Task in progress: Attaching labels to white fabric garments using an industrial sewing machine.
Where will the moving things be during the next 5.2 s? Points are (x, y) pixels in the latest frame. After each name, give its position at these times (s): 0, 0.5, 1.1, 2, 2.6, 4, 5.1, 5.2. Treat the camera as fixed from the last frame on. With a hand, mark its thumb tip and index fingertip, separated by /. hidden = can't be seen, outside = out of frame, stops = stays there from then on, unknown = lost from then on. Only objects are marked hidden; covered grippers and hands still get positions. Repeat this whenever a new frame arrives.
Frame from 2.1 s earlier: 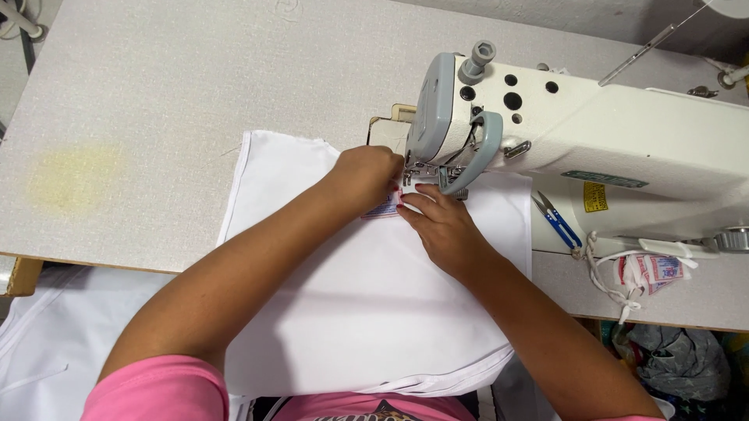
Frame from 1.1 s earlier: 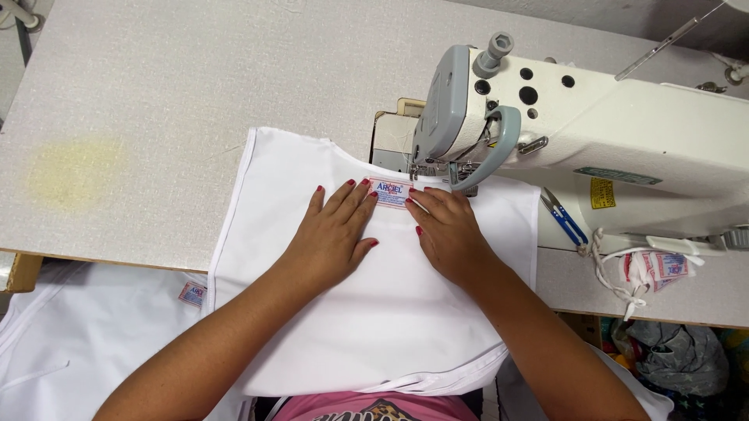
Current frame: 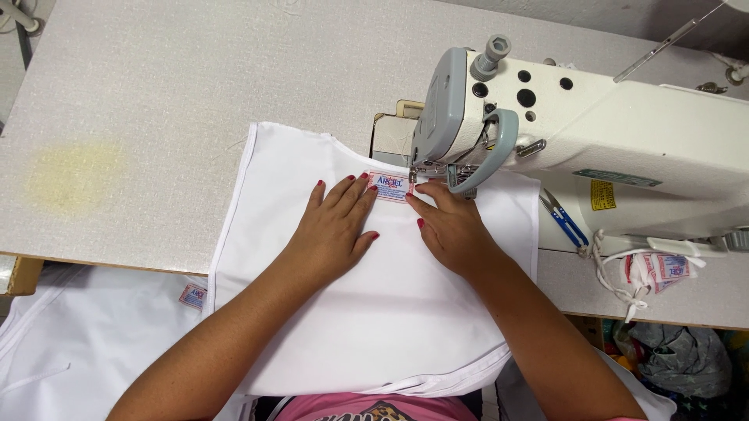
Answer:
red and blue brand label: (390, 187) (388, 185) (388, 183) (389, 183) (392, 188) (392, 188) (405, 199) (410, 193)
small white size tag: hidden hidden hidden hidden hidden (422, 302) (435, 201) (434, 192)
left hand: (375, 231)/(375, 191) (375, 230)/(374, 190) (376, 229)/(375, 189) (378, 229)/(375, 189) (404, 309)/(410, 280) (422, 303)/(417, 304) (404, 210)/(408, 190) (400, 214)/(407, 192)
right hand: (424, 219)/(407, 197) (424, 217)/(406, 195) (424, 216)/(407, 193) (428, 214)/(408, 191) (499, 120)/(497, 115) (423, 303)/(422, 303) (453, 206)/(449, 195) (443, 190)/(454, 191)

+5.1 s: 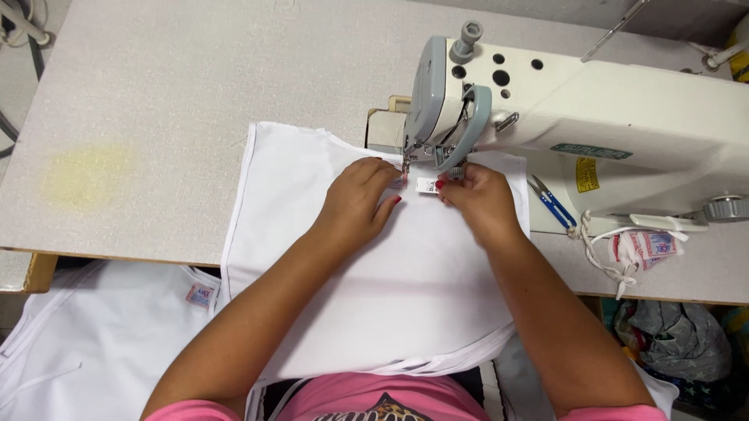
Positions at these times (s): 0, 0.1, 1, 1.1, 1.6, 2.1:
left hand: (398, 194)/(401, 175) (395, 199)/(401, 177) (401, 210)/(401, 181) stops
right hand: (444, 189)/(440, 180) (435, 176)/(446, 178) (425, 177)/(424, 169) (423, 177)/(422, 168) (479, 202)/(482, 182) (646, 236)/(669, 218)

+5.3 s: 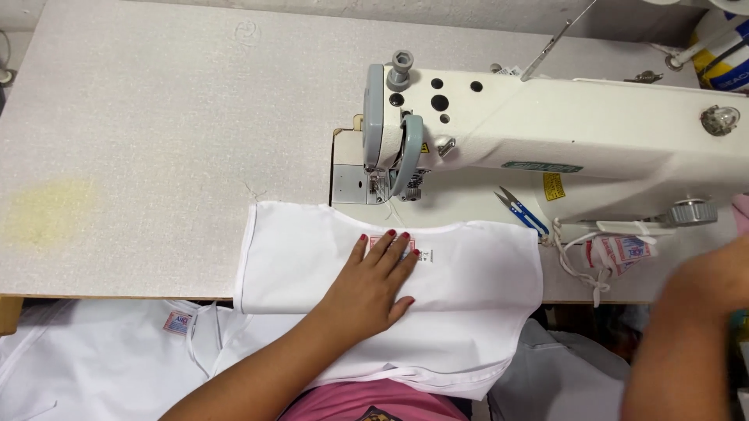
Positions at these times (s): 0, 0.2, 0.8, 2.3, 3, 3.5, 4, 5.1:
white fabric garment: (392, 298) (387, 297) (381, 290) (372, 286) stops
red and blue brand label: (392, 244) (400, 247) (383, 232) (377, 225) (382, 224) (385, 221) (386, 221) (380, 224)
small white size tag: (424, 255) (424, 255) (410, 238) hidden hidden hidden hidden hidden
left hand: (412, 300)/(415, 252) (395, 273)/(404, 239) (357, 215)/(364, 212) (354, 222)/(359, 217) (359, 224)/(364, 221) (360, 223)/(363, 220) (360, 226)/(365, 222) (352, 215)/(361, 222)
right hand: (747, 221)/(743, 198) (484, 237)/(499, 209) (395, 242)/(405, 227) (369, 237)/(373, 235) (366, 235)/(378, 232) (374, 239)/(380, 232) (376, 242)/(381, 232) (372, 252)/(364, 242)

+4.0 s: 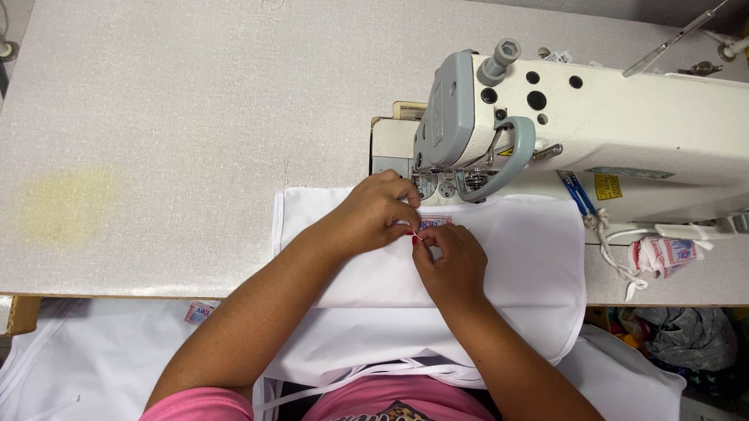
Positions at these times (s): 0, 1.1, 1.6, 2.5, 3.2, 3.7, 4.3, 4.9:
white fabric garment: (421, 290) (425, 293) (439, 281) (446, 261) (450, 254) (448, 252) (449, 249) (444, 242)
red and blue brand label: (433, 225) (428, 229) (432, 215) (434, 190) (440, 190) (438, 188) (435, 182) (433, 177)
left hand: (408, 230)/(416, 227) (401, 219)/(410, 227) (407, 230)/(420, 216) (407, 210)/(421, 194) (406, 211)/(423, 205) (405, 211)/(422, 204) (407, 201)/(422, 194) (408, 190)/(424, 189)
right hand: (417, 245)/(424, 234) (417, 257)/(409, 246) (432, 248)/(418, 226) (436, 225)/(420, 199) (693, 250)/(704, 221) (670, 244)/(694, 222) (670, 249)/(701, 223) (681, 265)/(685, 227)

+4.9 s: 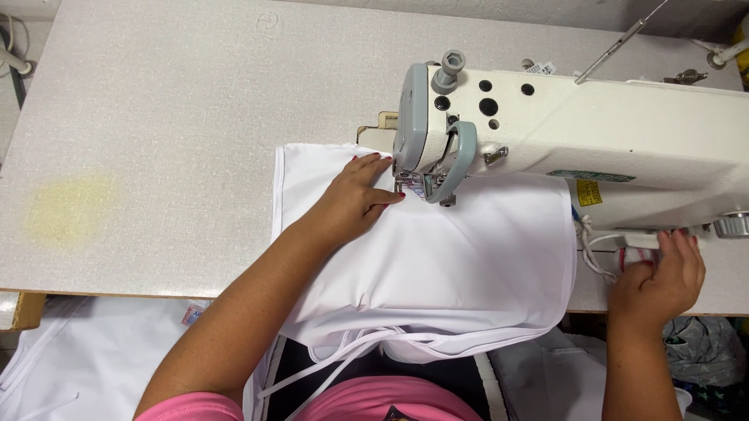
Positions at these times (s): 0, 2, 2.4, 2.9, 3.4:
white fabric garment: (424, 248) (409, 308) (428, 302) (417, 303) (415, 304)
red and blue brand label: (413, 185) (396, 264) (412, 261) stops
blue thread snips: (554, 192) (554, 192) (556, 191) (526, 228) (442, 252)
left hand: (389, 198)/(404, 197) (366, 299)/(383, 269) (401, 245)/(434, 226) (413, 235)/(414, 235) (418, 233)/(411, 236)
right hand: (661, 273)/(663, 234) (704, 229)/(688, 225) (549, 213)/(561, 198) (549, 222)/(542, 227) (449, 249)/(458, 249)

